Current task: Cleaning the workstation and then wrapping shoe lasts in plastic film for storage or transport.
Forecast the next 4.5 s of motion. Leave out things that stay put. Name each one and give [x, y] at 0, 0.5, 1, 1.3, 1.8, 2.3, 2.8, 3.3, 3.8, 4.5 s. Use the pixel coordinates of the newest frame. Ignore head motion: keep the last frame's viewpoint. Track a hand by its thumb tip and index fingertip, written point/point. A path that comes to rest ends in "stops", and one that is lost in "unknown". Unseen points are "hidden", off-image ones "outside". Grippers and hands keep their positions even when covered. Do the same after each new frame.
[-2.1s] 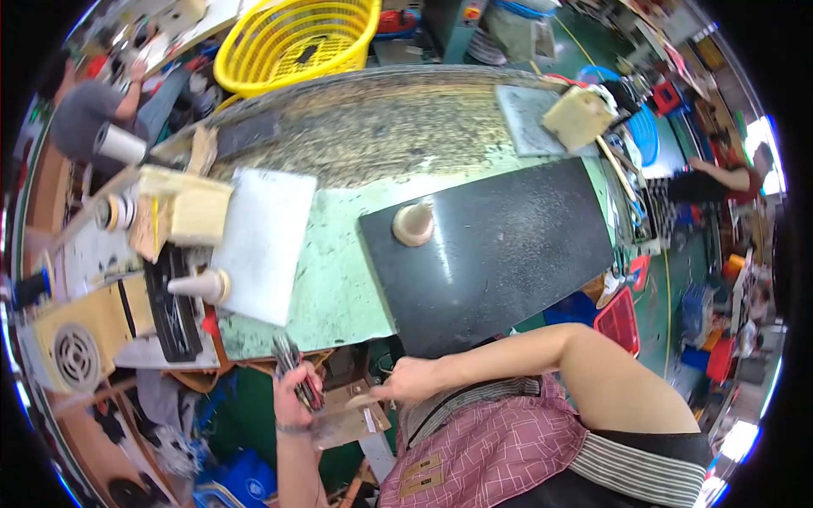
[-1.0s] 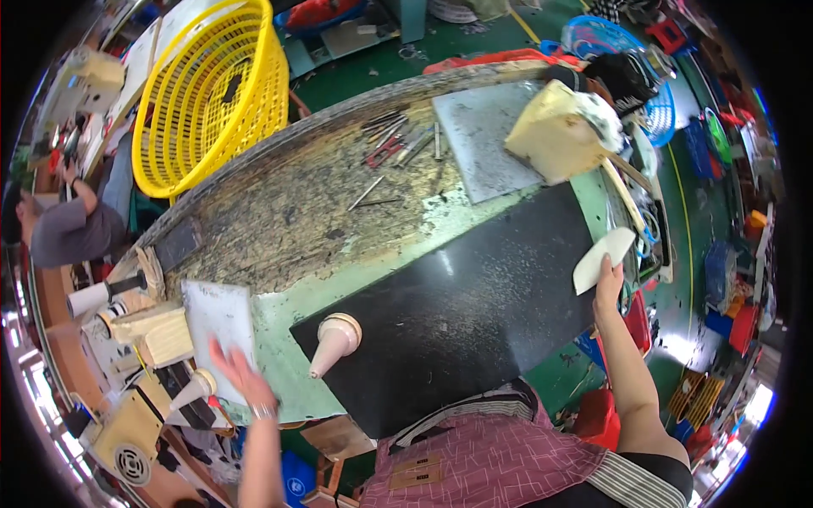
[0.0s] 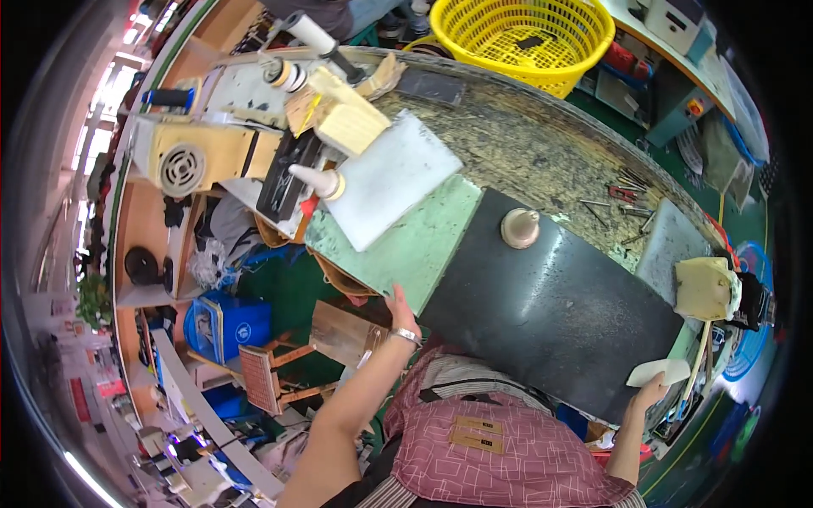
flat white curved pattern piece: [658, 372] [519, 309] [527, 304] [532, 302] [540, 297] stops
white cone-shaped mallet: [319, 180] [331, 178] [357, 195] [375, 211] [375, 211] [385, 235] [287, 253] [273, 142] [402, 98] [370, 129]
white cutting board: [391, 178] [391, 178] [400, 189] [410, 200] [412, 185] [419, 188] [397, 188] stops
cream glue pot with yellow label: [343, 117] [343, 117] [351, 103] [343, 110] [501, 89] [565, 143] stops
left hand: [391, 286]/[390, 288] [353, 183]/[338, 175] [381, 196]/[357, 188] [404, 214]/[373, 206] [406, 216]/[373, 207] [410, 249]/[387, 231] [320, 269]/[306, 251] [302, 153]/[301, 139] [417, 111]/[409, 100] [385, 144]/[371, 129]
right hand: [662, 372]/[665, 368] [528, 313]/[539, 299] [372, 101]/[378, 81] [344, 95]/[363, 80] [538, 88]/[547, 75] [602, 157]/[640, 133] [374, 146]/[380, 143] [374, 151]/[384, 139] [342, 255]/[347, 246] [484, 125]/[494, 112]

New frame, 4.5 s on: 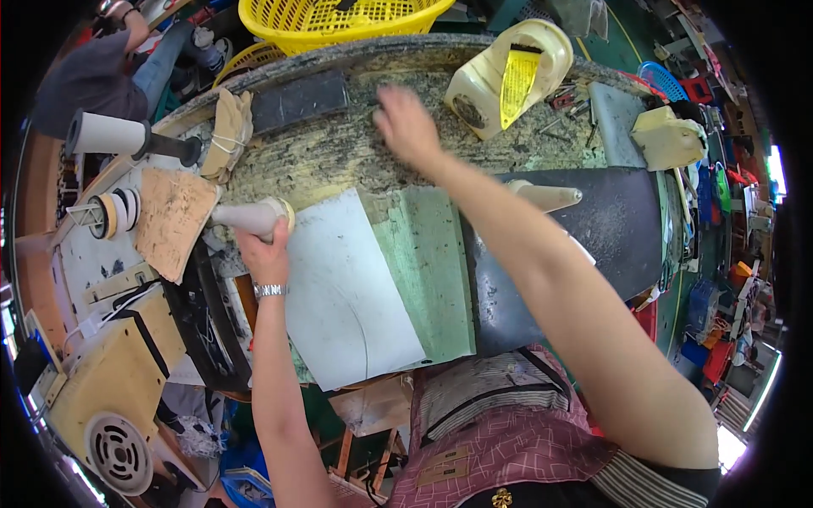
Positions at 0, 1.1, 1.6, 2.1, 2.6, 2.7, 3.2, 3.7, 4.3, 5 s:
white cone-shaped mallet: [255, 217] [328, 255] [571, 263] stops
yellowed cream glue pot: [667, 138] [667, 138] [667, 138] [667, 138] [667, 138] [667, 138] [655, 178] [660, 255] [656, 301] [671, 236]
crumpled plastic film: [693, 132] [693, 132] [693, 132] [693, 132] [693, 132] [693, 132] [679, 182] [712, 263] [699, 361] [603, 411]
left hand: [281, 219]/[249, 212] [285, 247]/[254, 244] [422, 272]/[422, 240] [504, 349]/[507, 325] [535, 83]/[522, 32] [610, 133]/[599, 83] [655, 200]/[629, 172] [647, 248]/[655, 224] [651, 282]/[655, 269] [618, 259]/[608, 242]
right hand: [380, 115]/[382, 93] [444, 388]/[432, 366] [579, 227]/[580, 224] [599, 169]/[597, 167] [664, 228]/[665, 207] [662, 175]/[671, 160] [646, 216]/[647, 196] [687, 245]/[682, 227] [666, 373]/[668, 370] [587, 412]/[584, 413]

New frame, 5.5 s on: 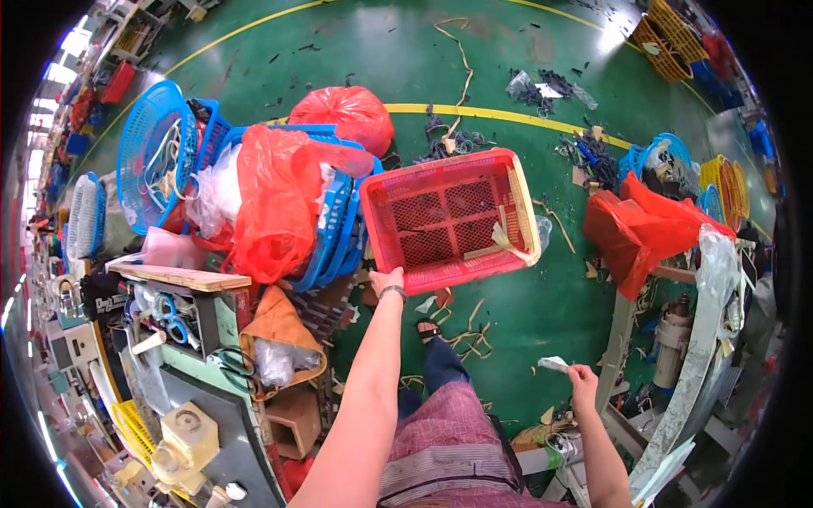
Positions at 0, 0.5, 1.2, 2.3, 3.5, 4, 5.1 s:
yellowed cream glue pot: [185, 446] [185, 446] [185, 446] [185, 446] [206, 444] [216, 446] [210, 450]
red plastic basket: [450, 220] [398, 206] outside outside stops
left hand: [402, 265]/[376, 267] [312, 324]/[315, 313] outside outside/[280, 507] [204, 448]/[215, 449] [213, 445]/[225, 448] [209, 448]/[216, 452]
right hand: [569, 370]/[569, 371] [528, 269]/[527, 267] [450, 277]/[445, 270] [168, 382]/[157, 365] [212, 453]/[198, 436] stops

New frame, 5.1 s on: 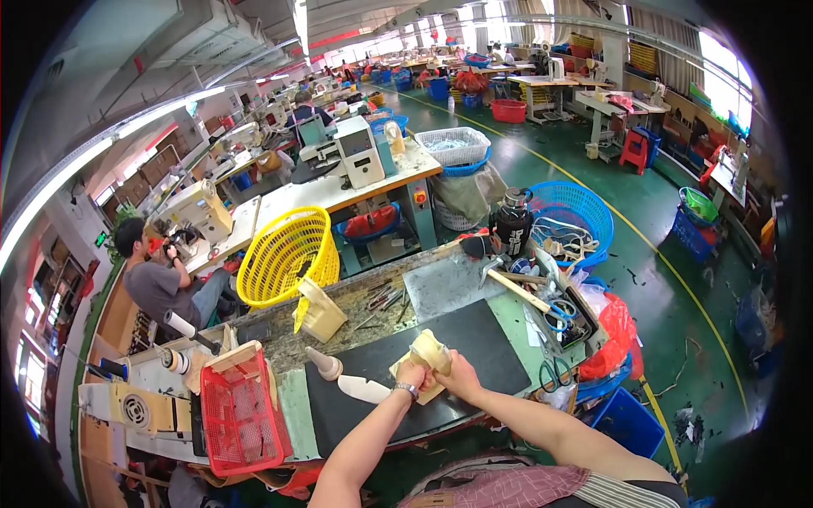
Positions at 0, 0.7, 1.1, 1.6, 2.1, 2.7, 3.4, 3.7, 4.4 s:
left hand: [425, 362]/[427, 371] [417, 362]/[413, 367] [427, 360]/[429, 355] [422, 361]/[420, 372] [422, 368]/[422, 372] [416, 369]/[416, 376] [409, 360]/[405, 366] [416, 358]/[417, 354] [403, 351]/[402, 356]

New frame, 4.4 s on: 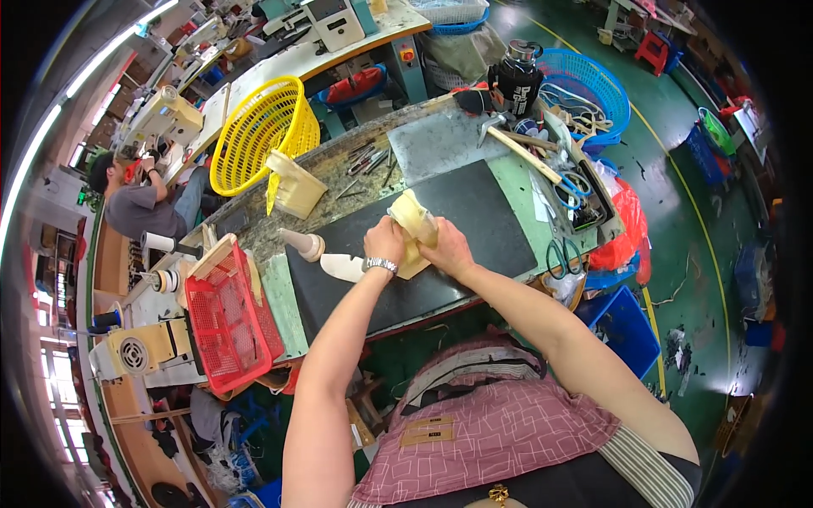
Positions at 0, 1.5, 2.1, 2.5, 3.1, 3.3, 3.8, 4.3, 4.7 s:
yellowed cream glue pot: [412, 231] [412, 230] [413, 230] [416, 227] [427, 242] [429, 246] [430, 244] [408, 259] [405, 256]
left hand: [391, 221]/[390, 226] [395, 227]/[394, 230] [398, 220]/[389, 224] [396, 225]/[391, 225] [422, 256]/[411, 258] [426, 268]/[422, 271] [430, 261]/[421, 266] [374, 263]/[371, 275] [394, 248]/[378, 255]
right hand: [421, 243]/[429, 220] [421, 243]/[432, 222] [421, 241]/[434, 223] [424, 242]/[436, 223] [441, 261]/[449, 242] [450, 272]/[457, 253] [451, 268]/[457, 247] [428, 263]/[429, 238] [421, 262]/[424, 236]

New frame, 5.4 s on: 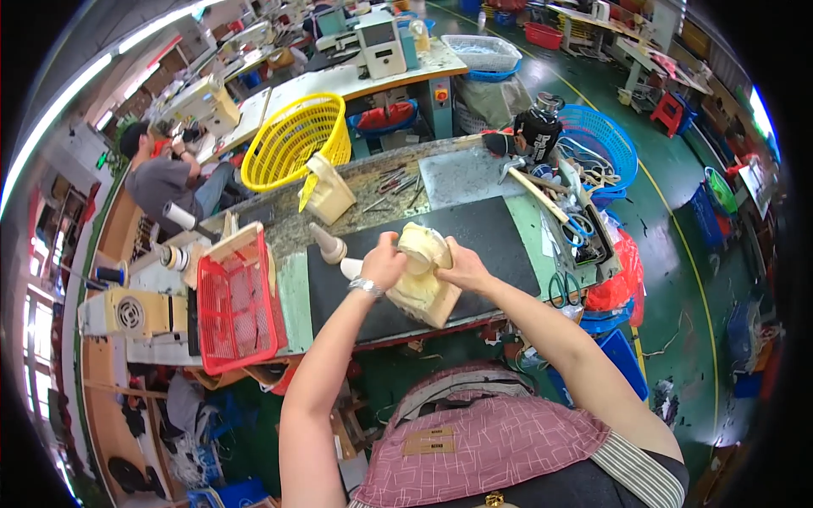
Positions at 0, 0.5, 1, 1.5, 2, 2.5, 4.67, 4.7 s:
yellowed cream glue pot: [423, 273] [467, 326] [465, 348] [462, 349] [461, 350] [461, 353] [470, 352] [469, 353]
left hand: [400, 251]/[390, 234] [439, 291]/[446, 281] [427, 306]/[438, 303] [439, 301]/[436, 304] [433, 300]/[432, 303] [435, 305]/[432, 311] [442, 325]/[442, 317] [445, 324]/[441, 317]
right hand: [439, 270]/[445, 247] [468, 315]/[451, 285] [467, 336]/[449, 310] [462, 335]/[445, 310] [464, 339]/[446, 315] [464, 344]/[445, 321] [457, 343]/[450, 318] [457, 343]/[450, 317]

